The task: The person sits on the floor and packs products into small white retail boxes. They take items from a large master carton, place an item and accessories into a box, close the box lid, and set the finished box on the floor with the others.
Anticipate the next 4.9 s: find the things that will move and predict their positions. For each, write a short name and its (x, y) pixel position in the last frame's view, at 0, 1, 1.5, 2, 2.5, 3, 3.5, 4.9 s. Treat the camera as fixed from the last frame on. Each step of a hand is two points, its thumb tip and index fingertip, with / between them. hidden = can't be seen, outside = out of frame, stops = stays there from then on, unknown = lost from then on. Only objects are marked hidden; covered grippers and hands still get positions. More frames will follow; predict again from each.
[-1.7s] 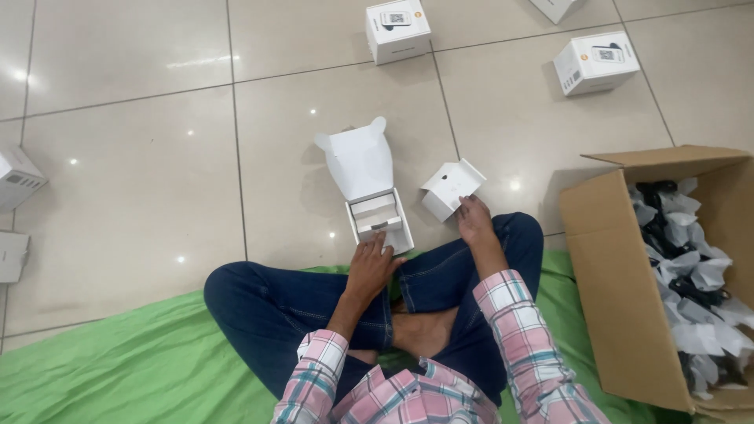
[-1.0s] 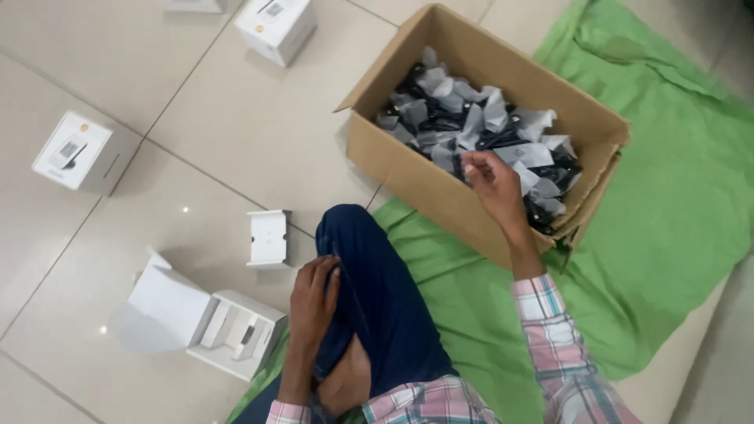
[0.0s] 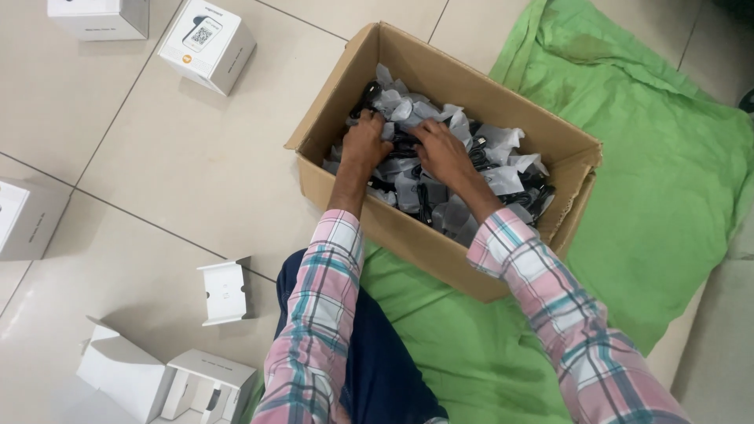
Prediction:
coiled black cable: hidden (345, 205) (180, 408) (188, 410) (194, 396) stops
small accessory in translucent wrap: hidden (240, 404) outside outside outside outside outside outside
left hand: (388, 149)/(377, 119) (229, 379)/(228, 362) outside outside outside outside outside outside
right hand: (417, 147)/(410, 130) (339, 212)/(337, 185) (182, 421)/(157, 417) (212, 406)/(181, 416) outside/(218, 418) outside outside outside/(199, 418)

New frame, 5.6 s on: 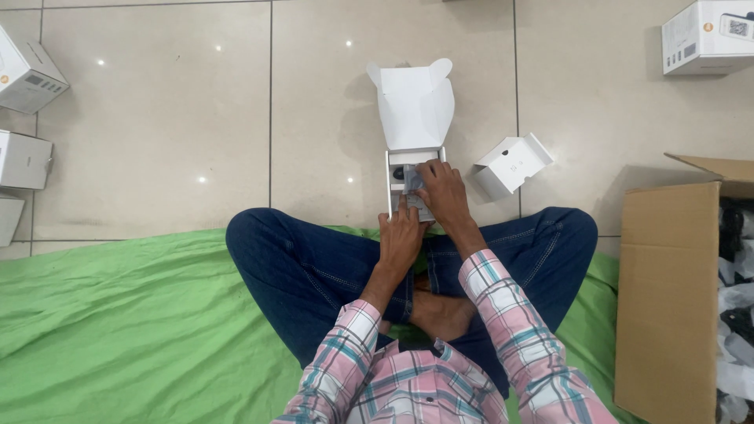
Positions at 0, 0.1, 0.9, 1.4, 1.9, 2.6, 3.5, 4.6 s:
white retail box with hinged lid: (415, 183) (415, 183) (414, 182) (419, 181) (423, 195) (423, 195) (423, 195) (425, 222)
white folded cardboard insert: (512, 164) (512, 164) (512, 164) (515, 165) (440, 189) (427, 172) (414, 182) (422, 205)
left hand: (430, 221)/(414, 212) (430, 221)/(412, 213) (431, 222)/(411, 213) (437, 221)/(421, 203) (402, 187)/(391, 148) (399, 170)/(402, 163) (391, 169)/(391, 167) (402, 187)/(403, 189)
right hand: (416, 192)/(417, 169) (416, 194)/(419, 170) (417, 182)/(419, 169) (514, 168)/(537, 177) (451, 192)/(447, 171) (437, 142)/(428, 135) (422, 164)/(419, 163) (423, 186)/(420, 173)

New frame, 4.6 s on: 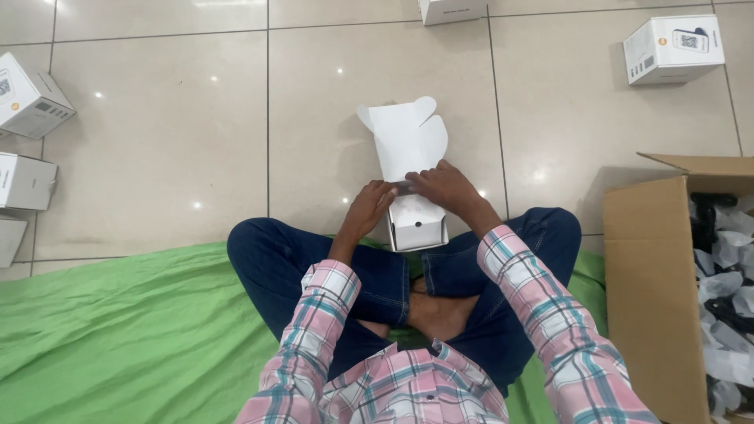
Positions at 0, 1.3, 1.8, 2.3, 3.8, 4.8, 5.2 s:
white retail box with hinged lid: (416, 217) (413, 204) (412, 204) (413, 198) (421, 205) (431, 210) (429, 211)
white folded cardboard insert: (413, 207) (411, 195) (409, 193) (410, 190) (418, 199) hidden hidden
left hand: (394, 192)/(395, 194) (405, 207)/(398, 186) (386, 173)/(387, 171) (388, 169)/(380, 151) (402, 179)/(399, 152) (388, 231)/(403, 179) (417, 244)/(415, 212)
right hand: (414, 190)/(411, 178) (434, 212)/(431, 189) (422, 210)/(414, 204) (418, 201)/(412, 187) (439, 197)/(445, 134) (471, 202)/(447, 172) (450, 226)/(447, 200)

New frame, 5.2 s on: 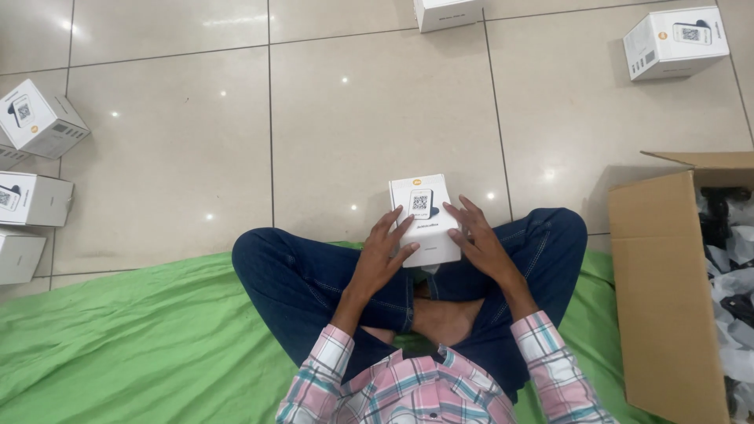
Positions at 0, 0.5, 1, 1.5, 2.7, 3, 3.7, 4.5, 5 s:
white retail box with hinged lid: (423, 217) (408, 184) (408, 199) (408, 191) (152, 201) (86, 249) stops
white retail box with QR picture: (448, 13) (448, 13) (448, 13) (448, 13) (448, 13) (448, 13) outside (424, 136) (419, 197)
left hand: (417, 249)/(414, 218) (399, 201)/(372, 179) (402, 228)/(383, 203) (403, 230)/(378, 187) (196, 232)/(154, 210) (313, 222)/(289, 197) (382, 214)/(388, 173) (379, 211)/(382, 169) (394, 205)/(395, 204)
right hand: (449, 231)/(445, 205) (426, 196)/(446, 177) (428, 227)/(438, 209) (426, 235)/(437, 190) (282, 226)/(234, 210) (357, 175)/(343, 157) outside (429, 174)/(409, 140) (439, 207)/(440, 216)

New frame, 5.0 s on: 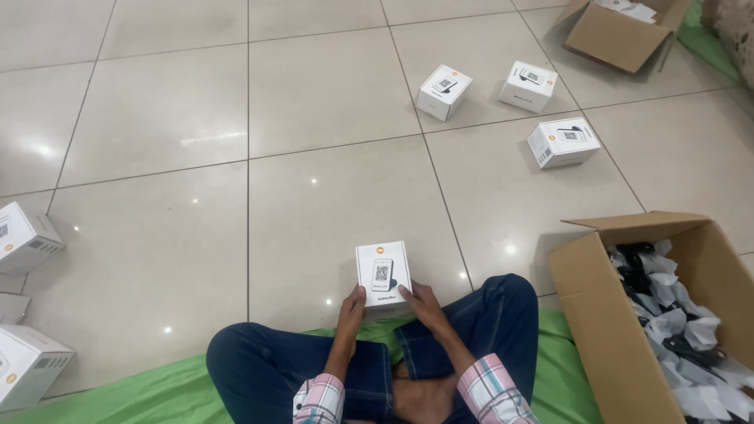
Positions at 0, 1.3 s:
left hand: (361, 284)/(363, 284) (379, 303)/(355, 291)
right hand: (403, 284)/(405, 294) (379, 313)/(376, 306)

